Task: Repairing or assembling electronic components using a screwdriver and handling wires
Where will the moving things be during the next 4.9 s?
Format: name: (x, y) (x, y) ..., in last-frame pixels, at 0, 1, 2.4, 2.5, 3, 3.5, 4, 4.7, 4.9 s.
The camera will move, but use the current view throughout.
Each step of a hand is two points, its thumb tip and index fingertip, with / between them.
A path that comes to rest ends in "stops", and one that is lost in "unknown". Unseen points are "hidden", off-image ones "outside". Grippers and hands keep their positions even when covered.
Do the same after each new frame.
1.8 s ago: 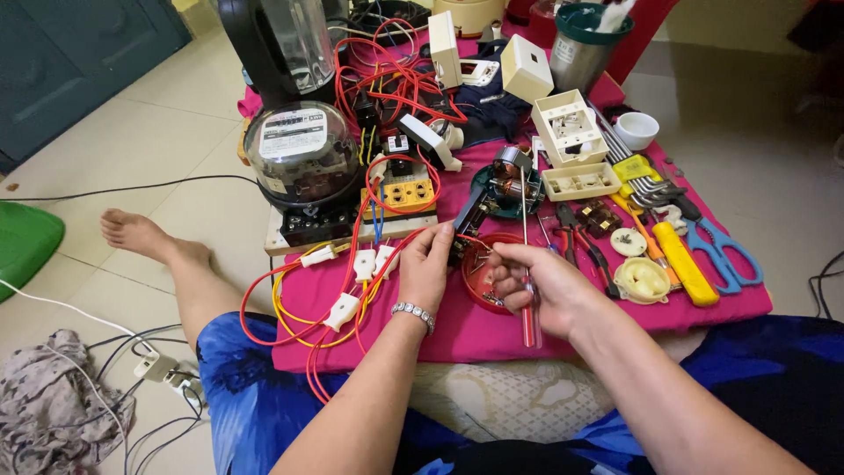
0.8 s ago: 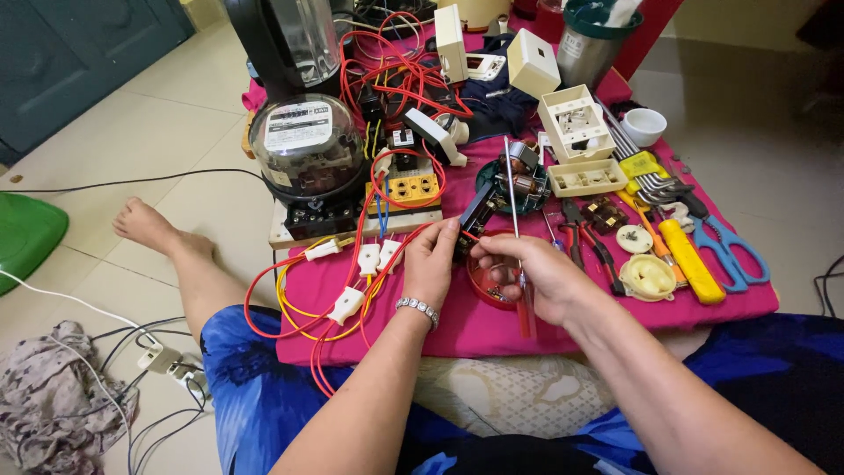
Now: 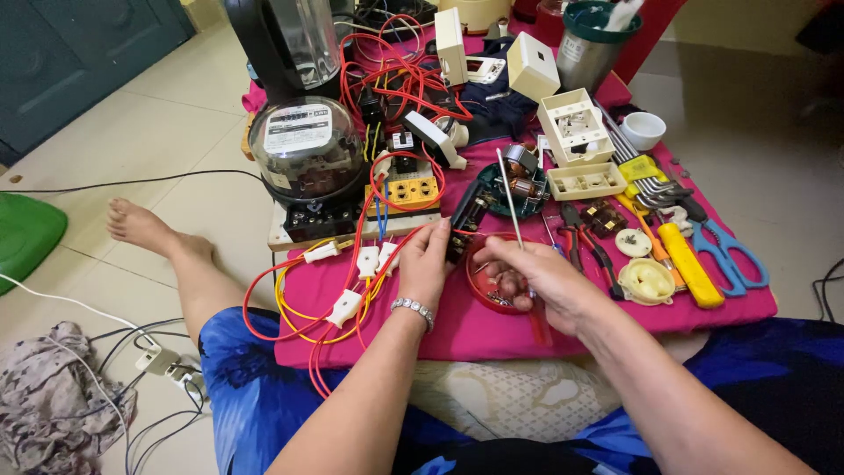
long red-handled screwdriver: (520, 244) (559, 300) (559, 301) (561, 301) (547, 282) (541, 277) (564, 291) (568, 284) (566, 283)
right hand: (489, 238)/(481, 257) (567, 339)/(555, 299) (577, 313)/(549, 301) (580, 305)/(550, 293) (576, 316)/(556, 285) (578, 316)/(555, 283) (584, 309)/(569, 290) (582, 314)/(560, 278) (587, 301)/(553, 279)

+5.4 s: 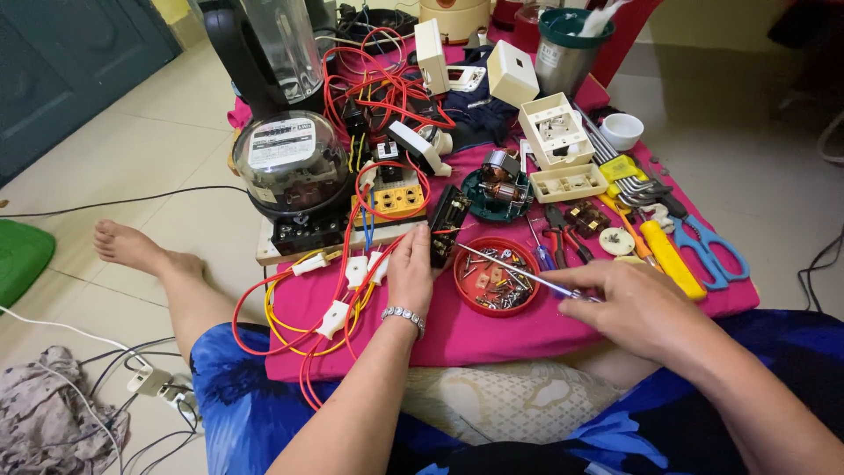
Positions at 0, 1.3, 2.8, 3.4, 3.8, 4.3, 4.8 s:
long red-handled screwdriver: (546, 282) (550, 277) (474, 234) stops
left hand: (421, 229)/(437, 229) (425, 230)/(439, 240) (411, 226)/(421, 224) (417, 230)/(423, 227) (429, 231)/(425, 218) (419, 225)/(424, 213) (426, 231)/(433, 219)
right hand: (565, 309)/(545, 283) (560, 306)/(542, 271) (448, 246)/(451, 245) (452, 248)/(453, 246) (452, 247)/(455, 242) (449, 249)/(457, 245) (458, 249)/(459, 248)

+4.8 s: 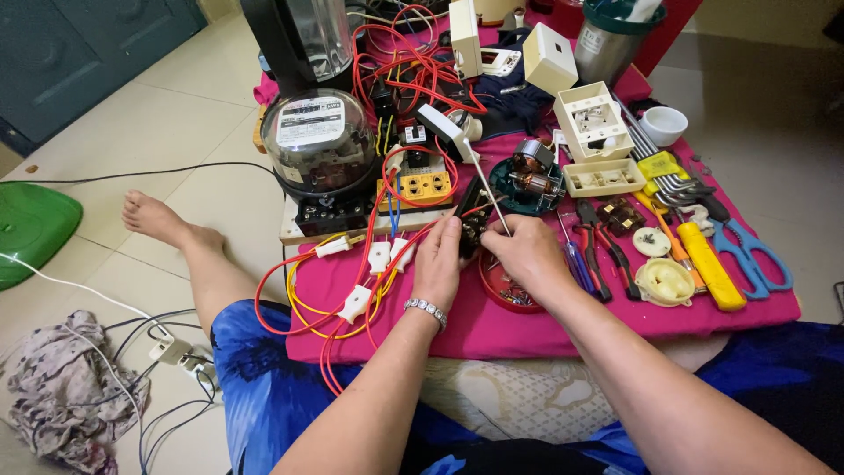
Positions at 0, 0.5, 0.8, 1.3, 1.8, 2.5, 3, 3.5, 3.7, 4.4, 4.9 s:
long red-handled screwdriver: (505, 227) (496, 227) (500, 220) (509, 244) (573, 275) (556, 287) (561, 293) (570, 289) (573, 287) (570, 287) (566, 291)
left hand: (455, 221)/(462, 209) (445, 220)/(460, 222) (460, 224)/(464, 222) (430, 219)/(447, 219) (436, 215)/(446, 205) (441, 215)/(453, 208) (442, 217)/(455, 209) stops
right hand: (486, 242)/(487, 240) (492, 241)/(494, 237) (497, 241)/(501, 239) (495, 258)/(499, 267) (583, 312)/(564, 271) (575, 302)/(558, 289) (575, 316)/(566, 302) (600, 324)/(568, 284) (596, 320)/(575, 285) (599, 317)/(588, 293) (590, 308)/(595, 325)

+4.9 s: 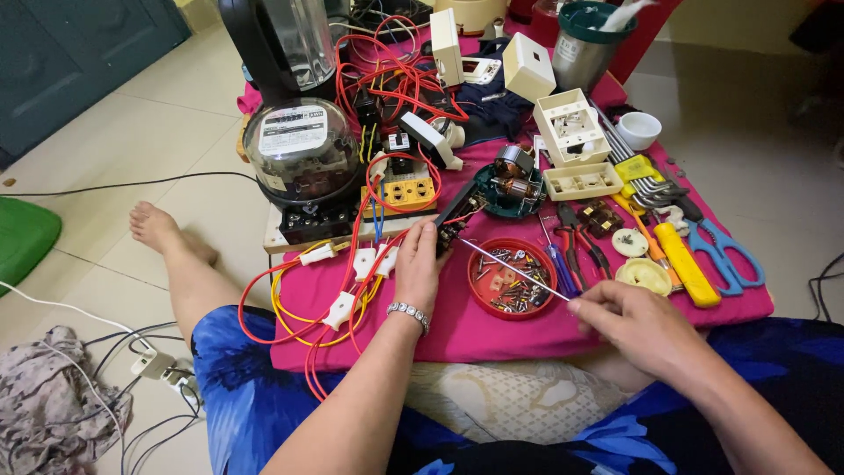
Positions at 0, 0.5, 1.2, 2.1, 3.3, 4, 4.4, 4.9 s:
right hand: (575, 307)/(580, 323) (585, 295)/(581, 318) (590, 298)/(583, 322) (570, 321)/(578, 304) (570, 313)/(558, 294) (567, 311)/(556, 295) (566, 312)/(555, 295) (571, 303)/(569, 309)

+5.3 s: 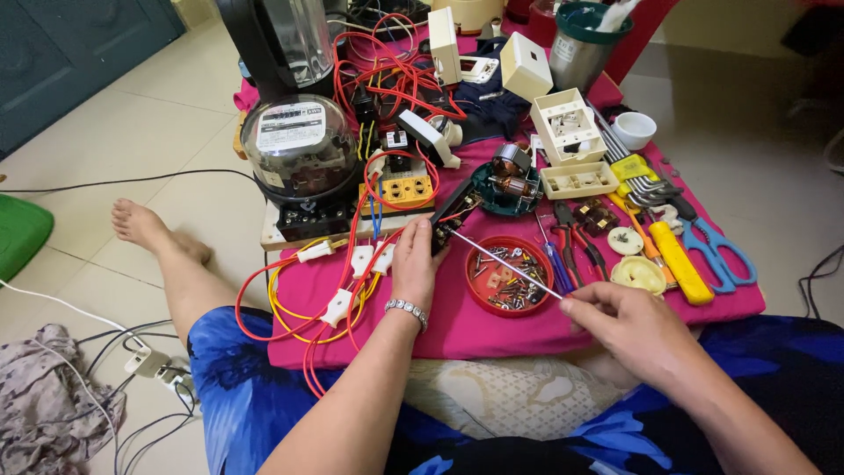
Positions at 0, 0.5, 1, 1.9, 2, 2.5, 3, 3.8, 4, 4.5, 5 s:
long red-handled screwdriver: (543, 288) (542, 287) (543, 283) (545, 282) (545, 283) (544, 281) (545, 285) (544, 291) (544, 295) (546, 269) (497, 225)
left hand: (422, 222)/(438, 217) (422, 221)/(438, 217) (421, 222)/(437, 215) (422, 220)/(438, 213) (422, 219)/(438, 213) (422, 220)/(438, 213) (422, 221)/(440, 217) (423, 224)/(439, 219) (423, 222)/(441, 219) (416, 216)/(425, 209) (449, 221)/(432, 216)
right hand: (568, 308)/(569, 315) (564, 311)/(576, 317) (571, 316)/(582, 307) (570, 321)/(584, 301) (572, 308)/(579, 313) (583, 296)/(573, 311) (569, 300)/(571, 303) (565, 311)/(553, 302) (562, 315)/(546, 306) (536, 297)/(533, 303) (458, 230)/(479, 225)

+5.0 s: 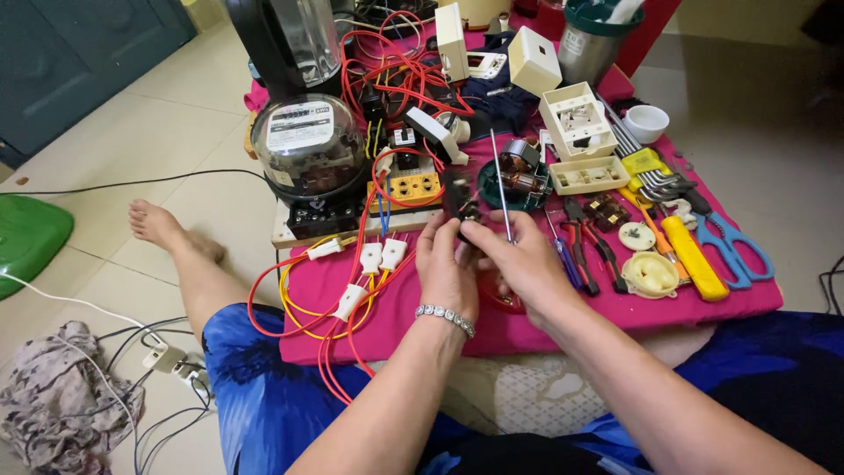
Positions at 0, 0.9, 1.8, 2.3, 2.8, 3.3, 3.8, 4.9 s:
long red-handled screwdriver: (506, 222) (518, 231) (609, 209) (693, 183) (678, 197) (658, 206) (608, 229) (583, 237)
black socket panel: (462, 205) (484, 203) (559, 176) (632, 183) (619, 191) stops
red wire lead with white plug: (361, 298) (354, 289) (348, 289) (345, 296) (345, 298) (344, 297) (341, 301) (424, 321)
left hand: (458, 218)/(440, 212) (465, 221)/(473, 205) (428, 210)/(422, 195) (459, 235)/(447, 208) (444, 234)/(421, 215) (443, 251)/(422, 222) (433, 252)/(431, 249) (449, 257)/(425, 226)
right hand: (466, 227)/(488, 222) (494, 226)/(496, 234) (562, 206)/(577, 210) (644, 202)/(671, 190) (645, 216)/(664, 207) (634, 226)/(634, 215) (588, 247)/(586, 238) (563, 257)/(560, 244)

